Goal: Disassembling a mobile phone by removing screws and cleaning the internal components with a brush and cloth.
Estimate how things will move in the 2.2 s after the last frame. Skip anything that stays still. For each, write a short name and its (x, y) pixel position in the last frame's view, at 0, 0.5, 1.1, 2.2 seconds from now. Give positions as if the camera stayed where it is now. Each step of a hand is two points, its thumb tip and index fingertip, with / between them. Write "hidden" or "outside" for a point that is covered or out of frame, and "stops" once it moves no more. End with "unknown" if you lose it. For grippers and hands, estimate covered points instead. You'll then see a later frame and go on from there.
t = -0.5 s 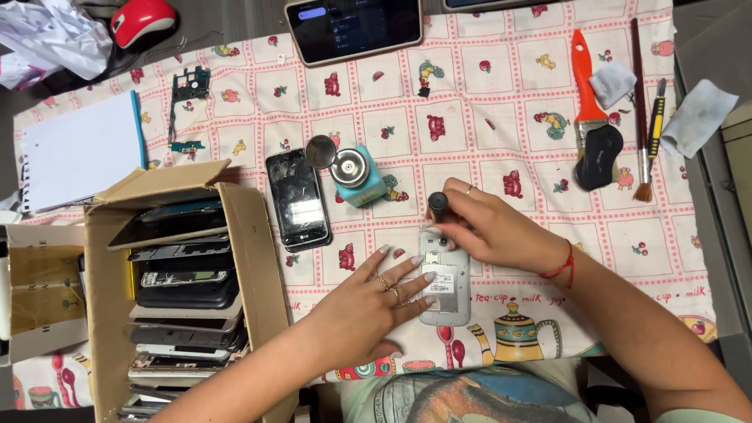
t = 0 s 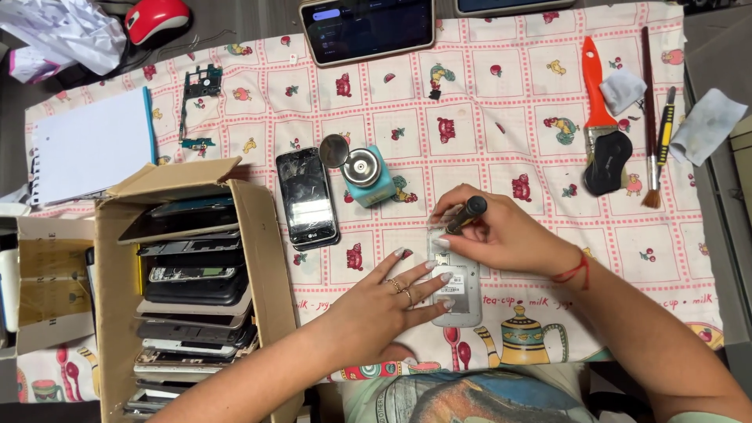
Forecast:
black precision screwdriver: (463, 216) (450, 217) (449, 223) (453, 211)
right hand: (445, 238)/(435, 218) (433, 233)/(457, 221) (445, 236)/(446, 226) (438, 228)/(454, 221)

